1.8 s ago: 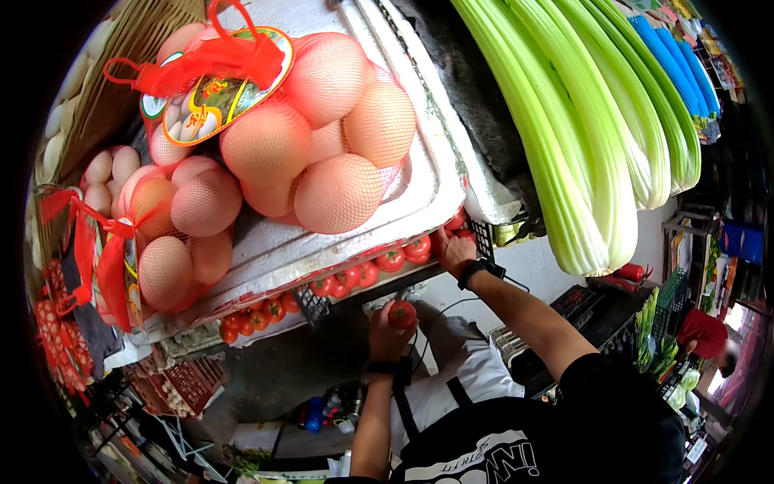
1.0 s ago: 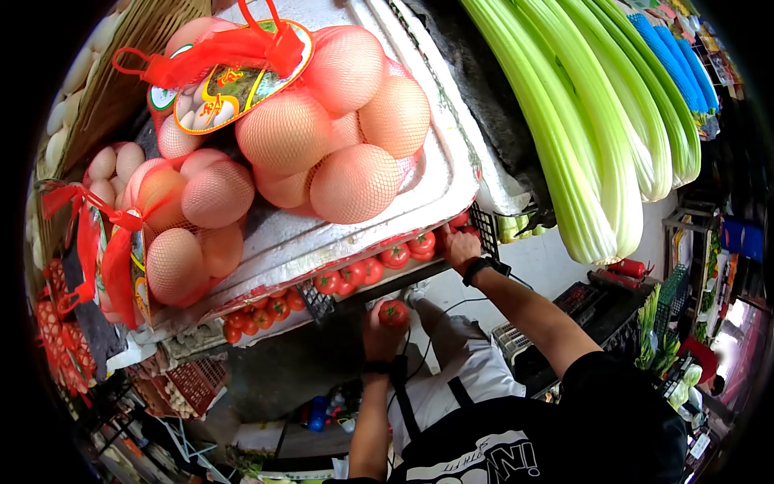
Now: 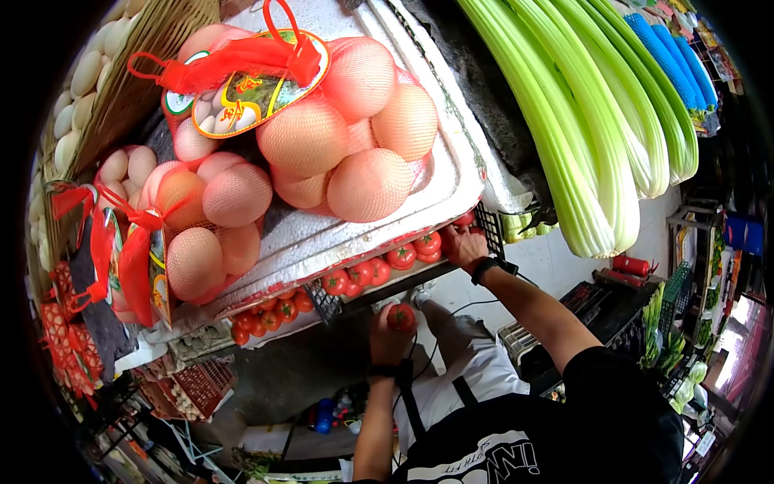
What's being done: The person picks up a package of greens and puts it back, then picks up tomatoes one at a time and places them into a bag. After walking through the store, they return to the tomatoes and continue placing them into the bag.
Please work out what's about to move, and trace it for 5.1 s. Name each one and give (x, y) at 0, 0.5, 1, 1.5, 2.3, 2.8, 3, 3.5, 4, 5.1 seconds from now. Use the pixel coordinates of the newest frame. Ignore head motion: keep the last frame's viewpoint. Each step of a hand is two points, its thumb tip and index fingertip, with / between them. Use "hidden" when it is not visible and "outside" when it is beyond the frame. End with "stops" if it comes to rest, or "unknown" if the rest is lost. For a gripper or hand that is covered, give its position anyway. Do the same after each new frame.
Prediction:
red tomato with green stem: (400, 318) (418, 305) (415, 309) (414, 311) (411, 313) (414, 312) (418, 312) stops
left hand: (416, 325)/(394, 306) (431, 313)/(412, 291) (429, 317)/(409, 296) (428, 318)/(407, 298) (425, 319)/(405, 301) (428, 320)/(407, 300) stops

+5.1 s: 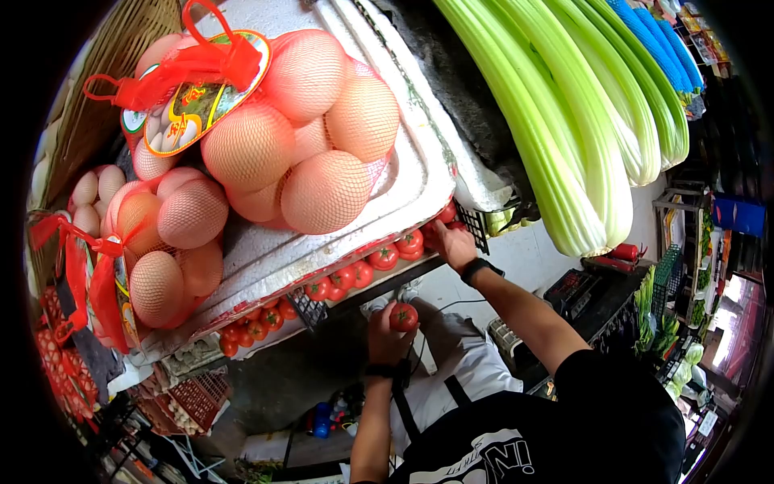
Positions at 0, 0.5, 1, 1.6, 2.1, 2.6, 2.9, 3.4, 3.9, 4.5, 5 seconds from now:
red tomato with green stem: (403, 318) (423, 293) (431, 301) (430, 308) (426, 312) (419, 316) (413, 318) (413, 320) (414, 318) (421, 318) (436, 279)
left hand: (415, 325)/(395, 304) (431, 304)/(416, 278) (444, 312)/(423, 288) (443, 320)/(423, 296) (437, 324)/(417, 300) (432, 327)/(412, 305) (426, 328)/(405, 307) (427, 330)/(406, 309) (428, 329)/(407, 307) (433, 329)/(413, 306) (441, 290)/(429, 262)
right hand: (436, 234)/(438, 227) (431, 298)/(426, 291) (451, 251)/(466, 222) (446, 254)/(462, 237) (461, 235)/(461, 236) (459, 238)/(459, 235) (457, 234)/(461, 234) (452, 236)/(458, 232) (456, 235)/(456, 238) (451, 228)/(452, 236) (443, 279)/(434, 275)

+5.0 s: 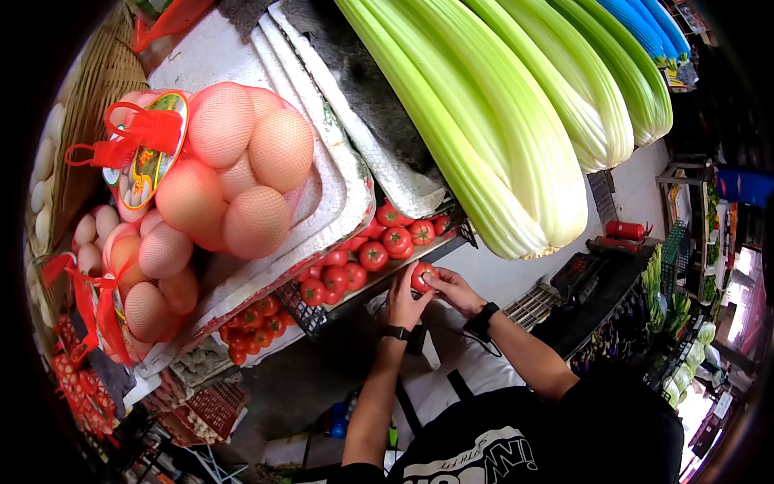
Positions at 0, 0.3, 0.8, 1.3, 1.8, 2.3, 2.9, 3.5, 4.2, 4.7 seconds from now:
red tomato with green stem: (423, 277) (427, 239) (422, 228) stops
left hand: (429, 288)/(415, 261) (421, 304)/(406, 289) (399, 333)/(393, 325) (377, 352)/(374, 346) (324, 387)/(324, 383) (299, 375)/(298, 371) (309, 391)/(309, 394) (311, 392)/(312, 389) (311, 399)/(313, 399) (312, 394)/(314, 392)
right hand: (431, 277)/(423, 273) (431, 244)/(431, 241) (423, 231)/(427, 230) (420, 230)/(417, 240) (392, 321)/(398, 315) (438, 361)/(444, 366) (421, 366)/(432, 359) (409, 371)/(426, 365) (416, 371)/(429, 364) (417, 370)/(429, 363)

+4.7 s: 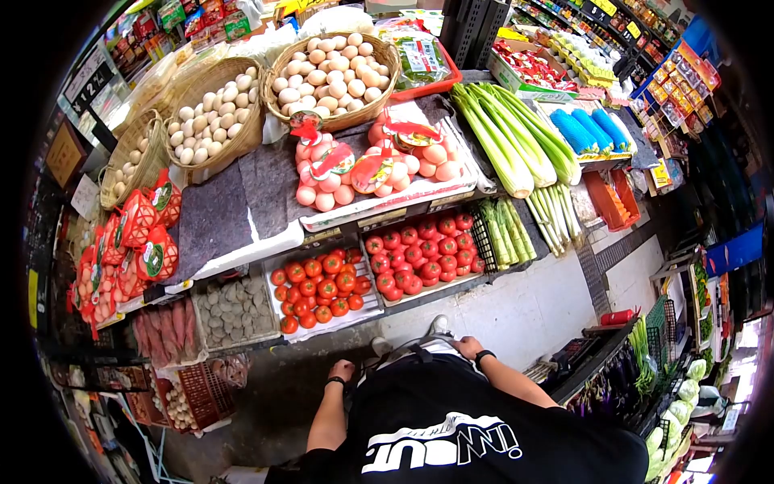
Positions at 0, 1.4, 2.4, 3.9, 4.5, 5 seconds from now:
red tomato: (386, 283) (386, 283) (386, 282) (376, 342) stops
left hand: (353, 366)/(353, 368) (406, 316)/(403, 300) (392, 283)/(381, 274) (388, 336)/(364, 329) (392, 332)/(369, 327) (393, 336)/(370, 329)
right hand: (452, 342)/(459, 346) (399, 276)/(417, 275) (410, 291)/(405, 306) (382, 283)/(392, 291) (382, 269)/(378, 276) (394, 290)/(405, 279)

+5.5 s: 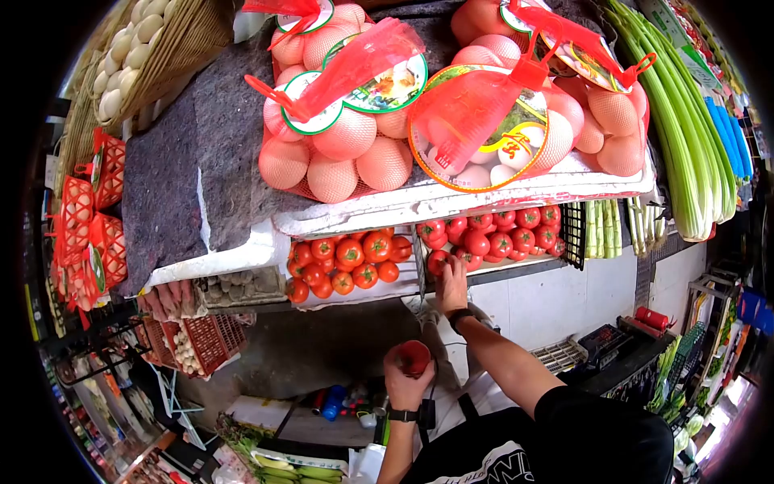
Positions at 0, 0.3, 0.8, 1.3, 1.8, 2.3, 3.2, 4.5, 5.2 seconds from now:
red tomato: (412, 358) (420, 347) (453, 265) (447, 258) (445, 256) (444, 256) (444, 256) hidden hidden
left hand: (432, 363)/(401, 348) (439, 354)/(408, 336) (472, 273)/(449, 253) (462, 266)/(446, 243) (461, 268)/(442, 243) (449, 337)/(448, 330) (395, 331)/(387, 340) (551, 323)/(547, 319) (627, 290)/(621, 285)
right hand: (444, 278)/(445, 264) (447, 288)/(443, 270) (503, 288)/(506, 281) (481, 256)/(488, 236) (480, 267)/(484, 243) (527, 321)/(530, 316) (527, 363)/(529, 361) (573, 395)/(572, 393) (639, 374)/(639, 373)

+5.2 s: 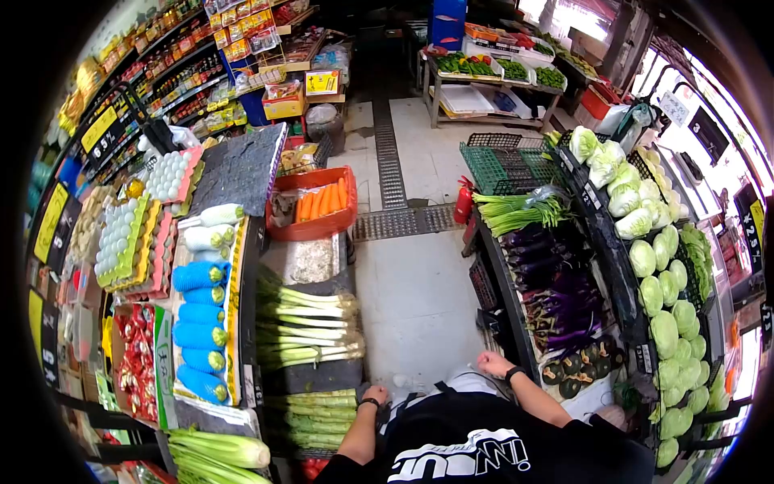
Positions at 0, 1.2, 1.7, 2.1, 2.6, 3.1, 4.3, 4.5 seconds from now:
left hand: (386, 389)/(383, 392) (393, 284)/(391, 290) (386, 286)/(382, 291) (374, 216)/(372, 217) (380, 266)/(378, 270) (374, 200)/(374, 204) (392, 225)/(392, 228) (393, 223)/(394, 227)
right hand: (480, 366)/(479, 364) (484, 263)/(485, 267) (492, 269)/(494, 270) (466, 208)/(467, 207) (430, 175)/(433, 177) (410, 152)/(416, 151) (401, 164)/(401, 166) (403, 157)/(404, 160)

